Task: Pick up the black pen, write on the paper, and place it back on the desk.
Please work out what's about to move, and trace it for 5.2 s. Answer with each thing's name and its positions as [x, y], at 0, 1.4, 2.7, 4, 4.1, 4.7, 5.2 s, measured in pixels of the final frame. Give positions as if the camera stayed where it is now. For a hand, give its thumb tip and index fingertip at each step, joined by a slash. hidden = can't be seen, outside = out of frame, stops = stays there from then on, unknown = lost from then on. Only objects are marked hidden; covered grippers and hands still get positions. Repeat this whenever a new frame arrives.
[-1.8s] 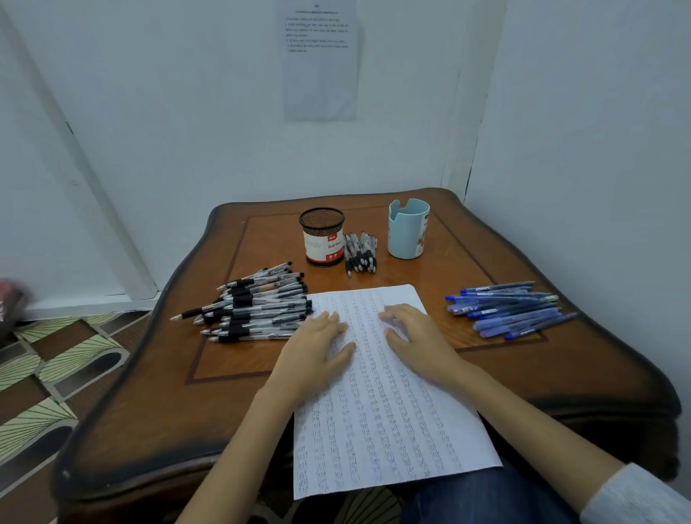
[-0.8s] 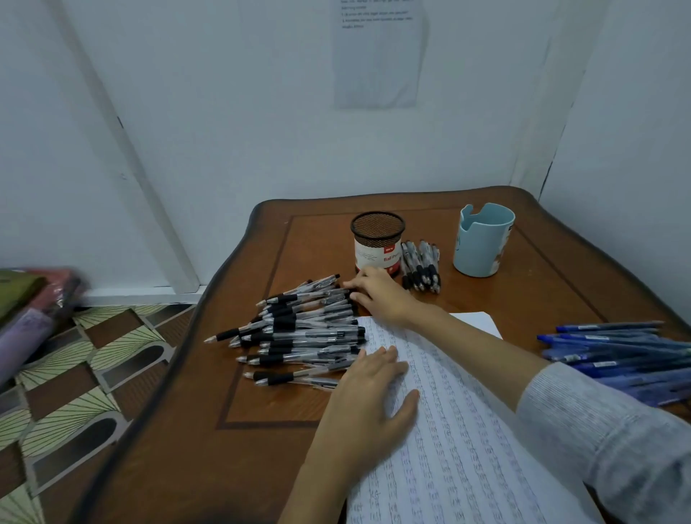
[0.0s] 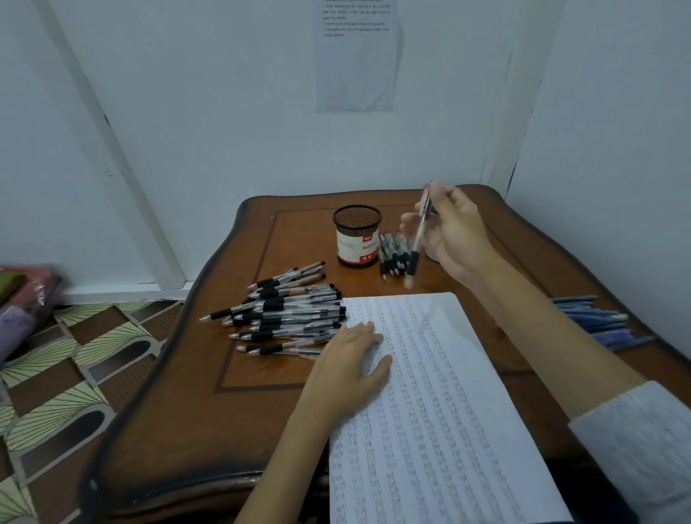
black-grip clear pen: [419, 238] [461, 260] [457, 262] [458, 261] [458, 261] [455, 262] [448, 268]
left hand: [392, 352]/[387, 326] [418, 318]/[418, 295] [418, 317]/[424, 294] [419, 317]/[424, 293] [418, 317]/[423, 293] [418, 319]/[419, 298] [417, 320]/[417, 299]
right hand: [430, 186]/[420, 191] [426, 258]/[435, 279] [432, 272]/[441, 279] [435, 272]/[444, 279] [436, 271]/[444, 278] [443, 250]/[443, 243] [441, 250]/[433, 250]

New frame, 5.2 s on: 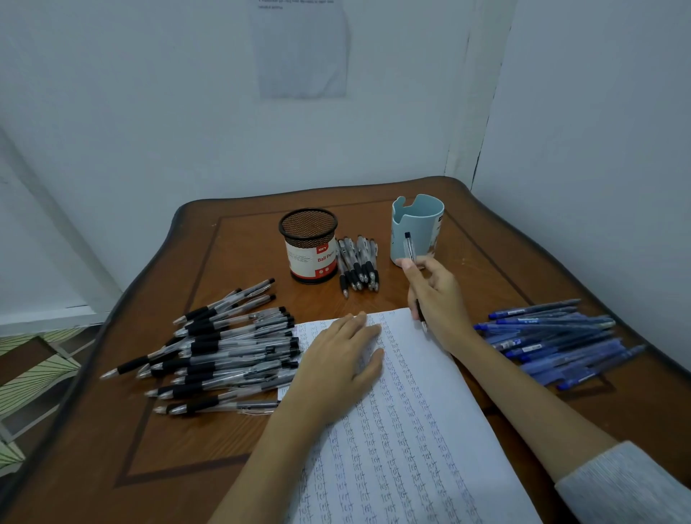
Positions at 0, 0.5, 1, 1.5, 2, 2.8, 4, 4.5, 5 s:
black-grip clear pen: [416, 281] [364, 255] hidden hidden hidden hidden hidden hidden hidden
black-grip clear pen: hidden hidden hidden hidden [248, 408] [425, 335] [428, 275] stops
left hand: [383, 350]/[383, 319] [384, 349]/[372, 317] [381, 347]/[369, 322] [350, 360]/[345, 321] [234, 404]/[231, 373] [298, 379]/[295, 349] [375, 355]/[373, 321] stops
right hand: [406, 260]/[397, 259] [364, 247]/[368, 247] [381, 247]/[378, 253] [375, 302]/[373, 309] [265, 414]/[273, 399] [428, 271]/[411, 286] [405, 283]/[412, 295] stops

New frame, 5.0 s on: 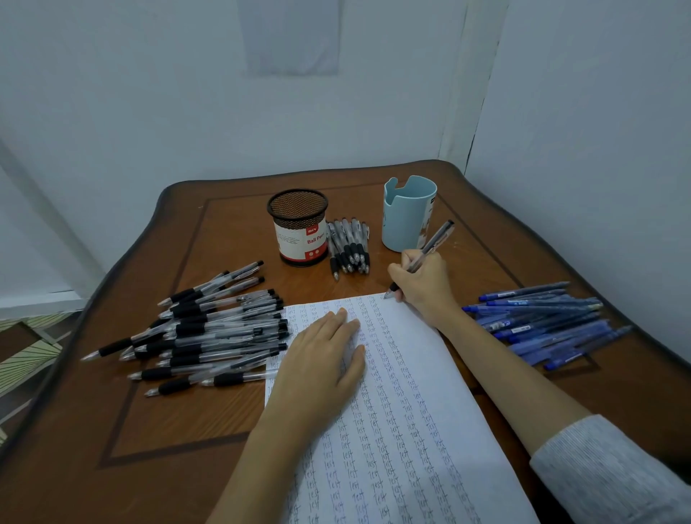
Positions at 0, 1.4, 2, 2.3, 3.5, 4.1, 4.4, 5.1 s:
black-grip clear pen: [419, 259] [429, 257] [397, 259] [391, 261] hidden hidden hidden hidden
black-grip clear pen: [255, 376] [255, 376] [255, 376] [255, 376] [255, 376] [272, 387] [333, 359] [430, 334]
left hand: [366, 340]/[364, 305] [364, 338]/[363, 304] [362, 341]/[364, 309] [348, 345]/[347, 330] [352, 339]/[350, 332] [295, 402]/[267, 343] [294, 402]/[267, 346] [342, 359]/[332, 316]
right hand: [396, 268]/[402, 278] [421, 231]/[409, 238] [389, 246]/[384, 243] [391, 255]/[379, 241] [362, 294]/[357, 296] [310, 367]/[318, 365] [371, 302]/[357, 306] [409, 274]/[389, 270]

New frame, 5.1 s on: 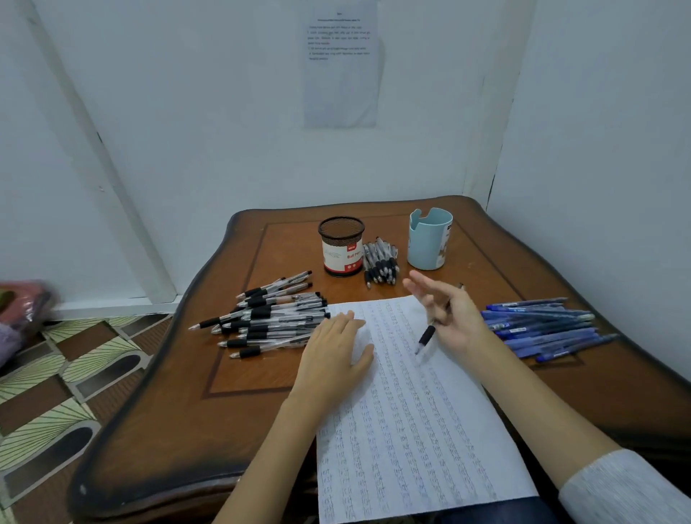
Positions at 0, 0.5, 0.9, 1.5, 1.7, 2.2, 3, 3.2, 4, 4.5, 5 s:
black-grip clear pen: [438, 319] [438, 275] [432, 266] [433, 269] [433, 269] [434, 270] [435, 270] [436, 269] [424, 262] [417, 272] [389, 250]
left hand: [373, 337]/[366, 308] [401, 325]/[405, 304] [403, 325]/[407, 307] [403, 326]/[408, 307] [403, 326]/[408, 307] [403, 325]/[408, 306] [404, 325]/[409, 306] [404, 325]/[408, 306] [398, 320]/[399, 302] [392, 316]/[393, 300] [391, 313]/[392, 302]
right hand: [426, 279]/[411, 276] [421, 259]/[419, 280] [400, 261]/[419, 282] [414, 279]/[424, 285] [413, 280]/[422, 285] [413, 281]/[418, 286] [417, 280]/[421, 286] [417, 281]/[421, 286] [419, 253]/[417, 253] [412, 260]/[414, 257] [394, 251]/[393, 245]

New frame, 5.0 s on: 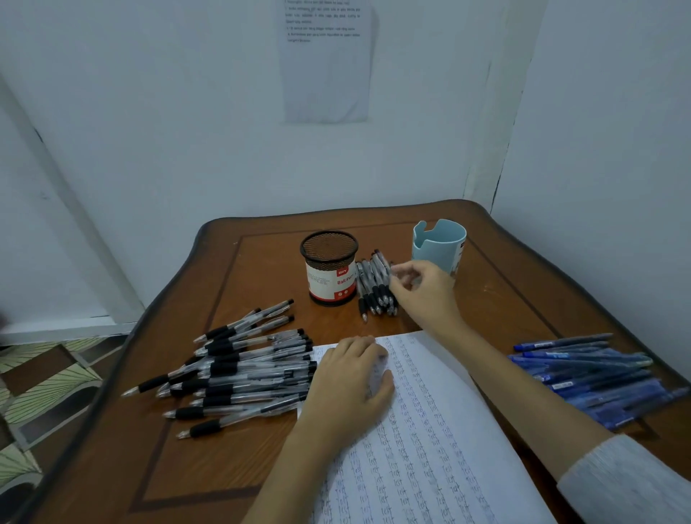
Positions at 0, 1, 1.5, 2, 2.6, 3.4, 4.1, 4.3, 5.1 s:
black-grip clear pen: [243, 417] [243, 417] [243, 417] [271, 385] [458, 359] [459, 314] [445, 304] [444, 304] [451, 304]
left hand: [395, 365]/[394, 345] [383, 376]/[377, 373] [294, 420]/[302, 389] [252, 435]/[262, 403] [335, 413]/[344, 387] [398, 378]/[402, 346] stops
right hand: [394, 276]/[392, 269] [415, 341]/[405, 333] [353, 375]/[345, 372] [292, 392]/[292, 387] [467, 306]/[457, 292] [436, 303]/[428, 309] [420, 314]/[435, 328] [416, 313]/[431, 328] [422, 315]/[436, 328]

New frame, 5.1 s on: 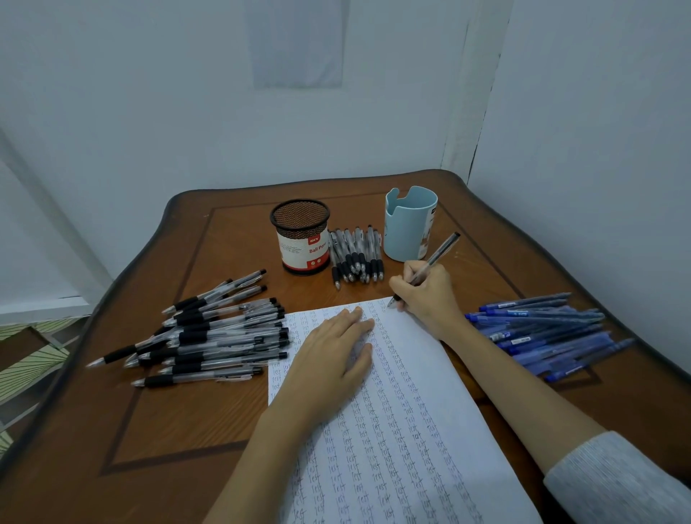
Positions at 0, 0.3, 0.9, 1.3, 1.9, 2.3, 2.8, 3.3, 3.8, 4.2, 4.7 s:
black-grip clear pen: [423, 270] [419, 271] [421, 270] [414, 275] [402, 288] [400, 289] [376, 249] hidden hidden hidden hidden
left hand: [371, 340]/[377, 310] [371, 340]/[377, 310] [371, 340]/[377, 309] [368, 338]/[368, 308] [371, 338]/[370, 308] [367, 335]/[367, 306] [368, 333]/[360, 307] [364, 332]/[357, 309] [343, 360]/[343, 360] [244, 385]/[242, 353] [242, 381]/[242, 348]
right hand: [394, 281]/[406, 292] [391, 283]/[403, 293] [393, 282]/[404, 292] [412, 248]/[399, 259] [390, 264]/[391, 265] [387, 269]/[387, 267] [378, 249]/[382, 244] [393, 267]/[384, 260] [384, 318]/[375, 313] [288, 333]/[287, 316] [276, 322]/[274, 317]

